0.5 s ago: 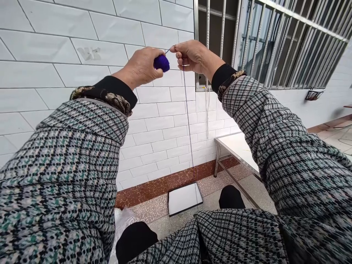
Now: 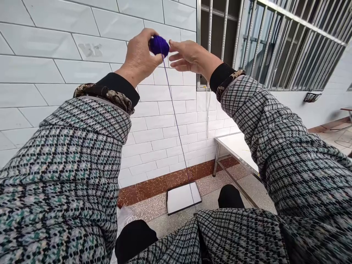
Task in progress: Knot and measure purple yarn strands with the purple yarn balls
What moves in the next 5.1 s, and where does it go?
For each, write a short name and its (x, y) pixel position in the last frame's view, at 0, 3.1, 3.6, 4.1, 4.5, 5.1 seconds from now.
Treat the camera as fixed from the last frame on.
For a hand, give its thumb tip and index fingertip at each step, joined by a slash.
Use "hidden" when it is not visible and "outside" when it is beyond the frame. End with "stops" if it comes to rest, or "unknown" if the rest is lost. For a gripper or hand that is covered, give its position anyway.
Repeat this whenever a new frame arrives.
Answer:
larger purple yarn ball: (159, 46) hidden hidden (190, 138) (196, 145) (191, 167)
smaller purple yarn ball: hidden hidden hidden (188, 206) (184, 196) (182, 185)

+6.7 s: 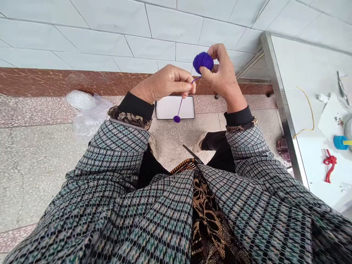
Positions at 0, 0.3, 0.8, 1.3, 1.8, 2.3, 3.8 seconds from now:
larger purple yarn ball: (203, 63) (203, 64) (203, 65) (203, 67) (202, 70) (204, 78) (207, 68)
smaller purple yarn ball: (177, 119) (181, 121) (176, 118) (180, 121) (178, 119) (174, 118) (188, 108)
left hand: (195, 89)/(192, 95) (194, 92)/(193, 96) (194, 94)/(192, 97) (194, 94)/(195, 98) (194, 95)/(194, 99) (188, 89)/(190, 92) (203, 91)/(204, 88)
right hand: (200, 70)/(208, 58) (201, 70)/(208, 58) (197, 74)/(199, 62) (196, 72)/(202, 61) (197, 75)/(204, 65) (201, 84)/(203, 73) (206, 69)/(207, 57)

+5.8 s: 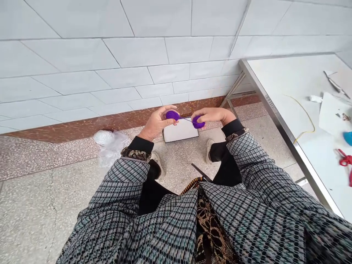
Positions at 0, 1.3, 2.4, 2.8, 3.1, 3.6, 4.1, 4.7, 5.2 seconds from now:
larger purple yarn ball: (199, 122) (181, 114) (182, 111) (178, 115) (179, 114) (180, 121) (183, 113) (179, 125) (180, 123)
smaller purple yarn ball: (172, 115) (168, 113) (165, 112) (165, 112) (168, 113) (165, 116) (162, 116) (162, 115) (167, 115)
left hand: (177, 122)/(177, 111) (174, 118)/(168, 110) (170, 117)/(163, 110) (169, 113)/(164, 106) (168, 113)/(170, 108) (169, 118)/(168, 112) (166, 117)/(164, 112) (171, 121)/(164, 111) (169, 119)/(170, 109)
right hand: (196, 124)/(192, 121) (175, 113)/(173, 114) (176, 112)/(173, 111) (172, 114)/(169, 114) (174, 114)/(173, 114) (172, 115)/(172, 117) (177, 107)/(178, 107) (161, 115)/(170, 119) (173, 116)/(175, 117)

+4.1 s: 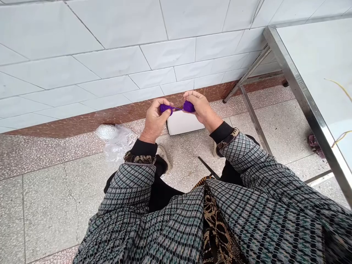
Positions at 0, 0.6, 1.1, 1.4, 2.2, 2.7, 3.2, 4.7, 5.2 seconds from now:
larger purple yarn ball: (189, 106) (185, 120) (186, 118) (186, 113) (191, 117) (197, 125) (211, 121) (244, 88) (245, 87)
smaller purple yarn ball: (166, 110) (166, 110) (171, 109) (175, 111) (151, 106) (133, 103) (106, 103) (86, 116) (89, 113)
left hand: (171, 111)/(167, 106) (177, 117)/(167, 104) (174, 114)/(173, 101) (177, 118)/(175, 105) (144, 96)/(151, 102) (122, 93)/(135, 97) (91, 95)/(101, 97) (50, 102)/(74, 108) unknown
right hand: (182, 99)/(183, 98) (164, 110)/(175, 114) (178, 110)/(181, 111) (181, 106)/(183, 107) (178, 106)/(180, 108) (180, 124)/(181, 126) (195, 121)/(203, 124) (243, 75)/(248, 80) (244, 70)/(252, 82)

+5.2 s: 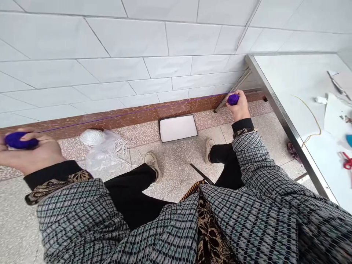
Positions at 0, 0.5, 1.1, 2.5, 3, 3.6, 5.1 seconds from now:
larger purple yarn ball: (233, 99) (217, 110) (191, 128) (197, 117) (204, 112) (193, 126) (191, 131)
smaller purple yarn ball: (83, 114) (90, 109) (171, 125) (189, 108) (195, 102) (183, 118) (180, 125)

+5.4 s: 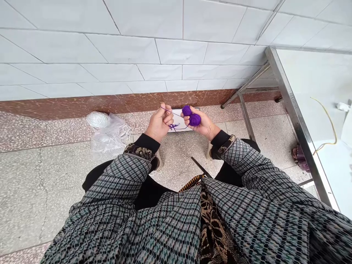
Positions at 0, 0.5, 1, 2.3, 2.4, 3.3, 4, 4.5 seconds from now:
larger purple yarn ball: (195, 120) (189, 128) hidden (190, 127) (191, 124) (194, 125) (193, 132) (194, 133)
smaller purple yarn ball: (187, 111) (182, 121) (181, 123) (181, 120) (183, 117) (187, 121) (182, 130) (184, 131)
left hand: (169, 98)/(169, 113) (187, 121)/(185, 137) (184, 123)/(183, 137) (180, 112)/(176, 120) (182, 112)/(178, 121) (182, 115)/(180, 119) (172, 107)/(170, 113) (164, 104)/(161, 109)
right hand: (186, 107)/(183, 108) (176, 121)/(179, 118) (179, 126)/(175, 119) (178, 120)/(177, 112) (179, 116)/(178, 111) (185, 119)/(182, 120) (179, 129)/(176, 130) (182, 133)/(174, 128)

